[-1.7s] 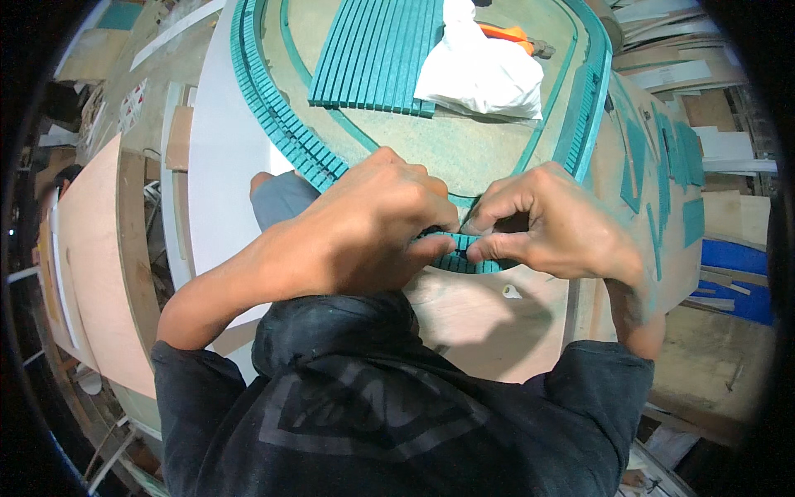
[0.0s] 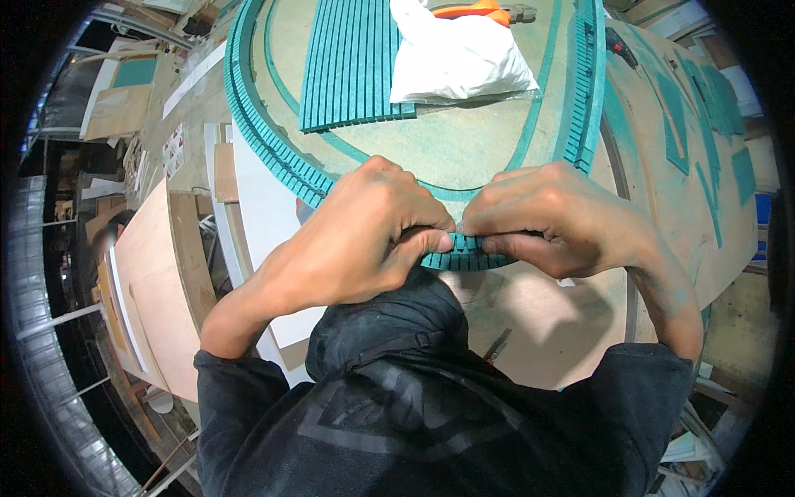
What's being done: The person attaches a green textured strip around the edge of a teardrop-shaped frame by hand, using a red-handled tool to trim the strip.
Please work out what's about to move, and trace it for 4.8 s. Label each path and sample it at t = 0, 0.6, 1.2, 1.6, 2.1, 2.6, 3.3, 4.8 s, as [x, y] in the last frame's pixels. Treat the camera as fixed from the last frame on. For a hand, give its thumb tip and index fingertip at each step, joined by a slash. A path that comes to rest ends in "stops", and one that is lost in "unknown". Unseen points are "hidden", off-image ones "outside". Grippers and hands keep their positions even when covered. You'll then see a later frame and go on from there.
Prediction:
green slotted flexible strip: [555, 168] [560, 166] [563, 141] [570, 131] [561, 133] [556, 131] [563, 118] [575, 103]
left hand: [448, 248]/[436, 233] [442, 242]/[433, 234] [452, 251]/[440, 240] [483, 244]/[481, 242] [542, 83]/[522, 78] [565, 34]/[562, 18] [562, 41]/[558, 25] [552, 23]/[559, 22]
right hand: [500, 246]/[476, 236] [500, 245]/[473, 238] [537, 231]/[527, 221] [547, 219]/[536, 210] [559, 183]/[546, 177] [555, 186]/[539, 176] [564, 187]/[539, 182] [568, 190]/[548, 183]

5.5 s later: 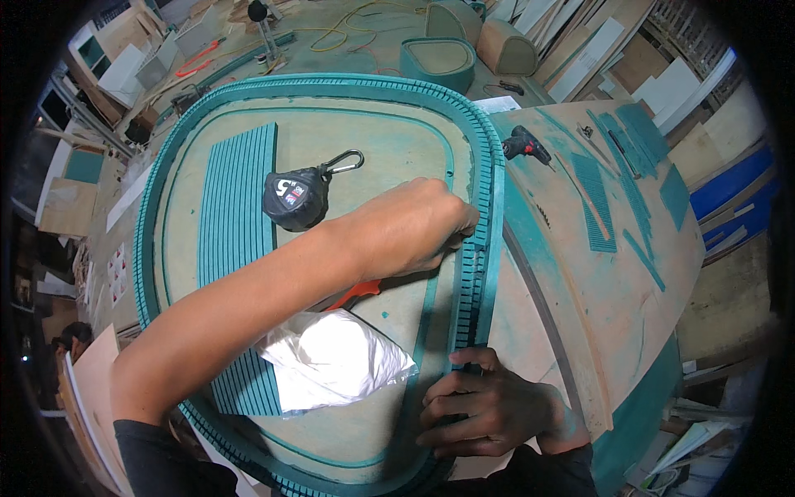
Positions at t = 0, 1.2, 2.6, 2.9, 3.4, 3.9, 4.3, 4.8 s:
green slotted flexible strip: [458, 354] [441, 379] [466, 374] [466, 371] [470, 350] [448, 398] [448, 396] [457, 394]
left hand: [441, 242]/[449, 235] [429, 226]/[459, 212] [460, 207]/[466, 195] [457, 207]/[459, 199] [467, 220]/[467, 201] [473, 216]/[466, 204] [455, 223]/[457, 214] [486, 205]/[469, 194]
right hand: [438, 453]/[424, 446] [575, 370]/[548, 364] [471, 357]/[493, 303] [473, 356]/[495, 299] outside/[388, 485] [371, 496]/[378, 483] [365, 496]/[370, 481] [378, 495]/[380, 481]

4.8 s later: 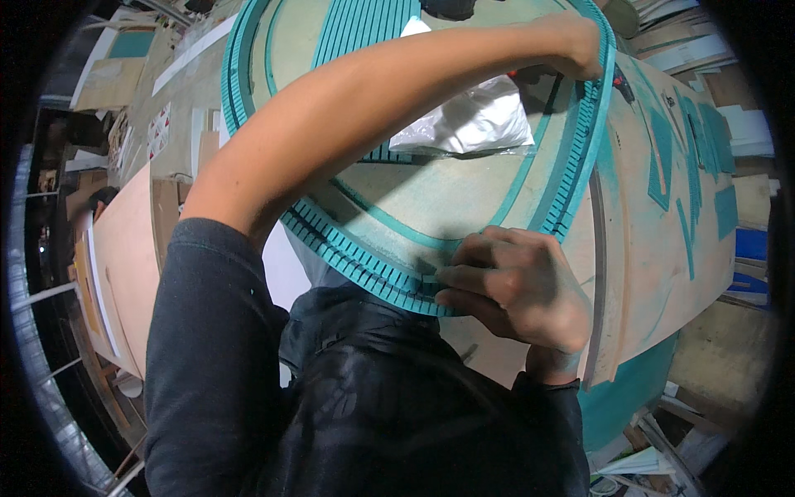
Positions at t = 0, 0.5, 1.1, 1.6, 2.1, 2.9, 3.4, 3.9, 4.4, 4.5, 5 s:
green slotted flexible strip: [553, 205] [554, 199] [539, 206] [536, 206] [543, 214] [550, 210] stops
left hand: [592, 72]/[577, 63] [597, 81]/[582, 65] [585, 103]/[568, 80] [582, 97]/[566, 74] [614, 99]/[601, 79] [407, 268]/[407, 256] [411, 267]/[423, 257] [414, 262]/[424, 254] [411, 265]/[423, 257] stops
right hand: [452, 300]/[459, 282] [456, 303]/[463, 282] [400, 247]/[415, 233] [405, 273]/[424, 254] [427, 277]/[444, 263] [478, 294]/[485, 279] [492, 291]/[494, 275] [493, 292]/[496, 274] [490, 286]/[492, 274] stops

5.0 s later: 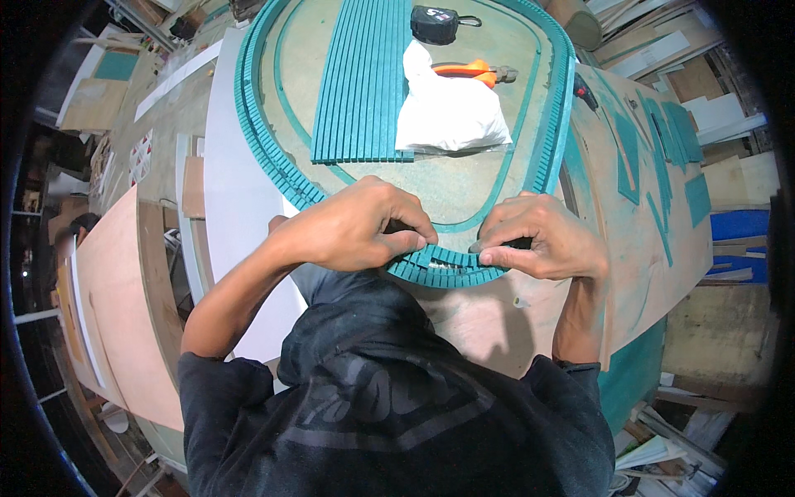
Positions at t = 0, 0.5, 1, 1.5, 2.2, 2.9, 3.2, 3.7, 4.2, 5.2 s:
green slotted flexible strip: [532, 186] [529, 188] [530, 184] [464, 155] [328, 190] [182, 273] [246, 311] [395, 362] [415, 374] [387, 390]
red-handled utility knife: [456, 370] [456, 370] [456, 370] [456, 370] [456, 370] [456, 370] [456, 370] [456, 370] [445, 362] [376, 430]
left hand: [413, 246]/[427, 239] [416, 244]/[422, 241] [396, 260]/[414, 233] [337, 209]/[330, 184] [190, 176]/[213, 146] [114, 232]/[135, 213] [178, 264]/[220, 261] [457, 385]/[450, 387] [448, 387]/[440, 385] [399, 426]/[405, 424]
right hand: [486, 263]/[486, 254] [477, 270]/[478, 250] [472, 255]/[474, 234] [431, 203]/[427, 150] [450, 240]/[442, 190] [232, 324]/[242, 303] [258, 337]/[274, 323] [349, 349]/[359, 340] [433, 390]/[450, 393] [367, 440]/[374, 441]

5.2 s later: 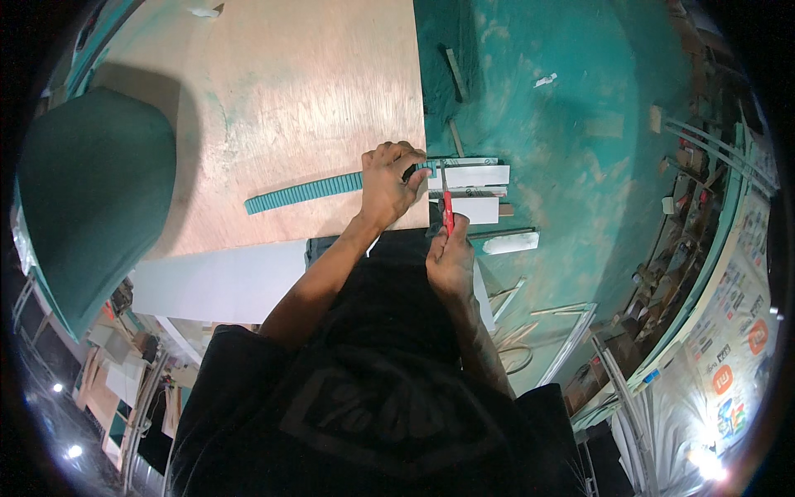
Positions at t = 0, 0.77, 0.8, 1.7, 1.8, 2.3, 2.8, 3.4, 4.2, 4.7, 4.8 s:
red-handled utility knife: [447, 205] [438, 206] [437, 206] [432, 203] [433, 202] [432, 200] [430, 205] [431, 208] [433, 208] [432, 204] [433, 201]
right hand: [438, 234]/[450, 221] [435, 228]/[443, 210] [435, 228]/[443, 210] [426, 228]/[436, 219] [426, 226]/[438, 217] [426, 222]/[437, 214] [419, 224]/[433, 218] [425, 227]/[433, 227] [428, 225]/[436, 227] [430, 220]/[437, 217] [429, 219]/[435, 214]

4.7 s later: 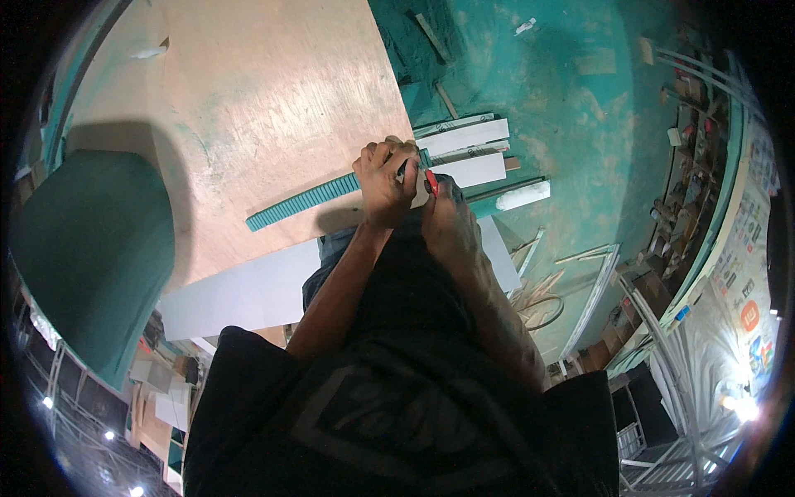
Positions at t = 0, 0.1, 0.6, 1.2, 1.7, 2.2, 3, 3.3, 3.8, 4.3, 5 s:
green slotted flexible strip: [337, 188] [337, 187] [335, 188] [334, 187] [335, 190] [335, 189] [332, 188] [333, 187] [336, 187] [269, 243] [173, 447]
red-handled utility knife: [431, 181] [432, 179] [435, 186] [438, 196] [463, 194] [464, 211] [452, 202] [449, 199] [466, 203] [344, 171] [118, 369]
left hand: [414, 161]/[416, 149] [414, 161]/[416, 149] [414, 160]/[416, 153] [414, 159]/[414, 153] [412, 163]/[411, 157] [416, 171]/[413, 150] [407, 171]/[411, 150] [406, 171]/[411, 149] [409, 171]/[411, 149] [320, 216]/[287, 202] [149, 430]/[136, 436]
right hand: [432, 198]/[439, 193] [431, 197]/[436, 190] [429, 202]/[438, 201] [428, 201]/[436, 199] [451, 202]/[458, 202] [439, 210]/[444, 205] [428, 199]/[434, 197] [425, 204]/[430, 199] [433, 198]/[440, 194] [387, 131]/[390, 107] [212, 184]/[198, 139]

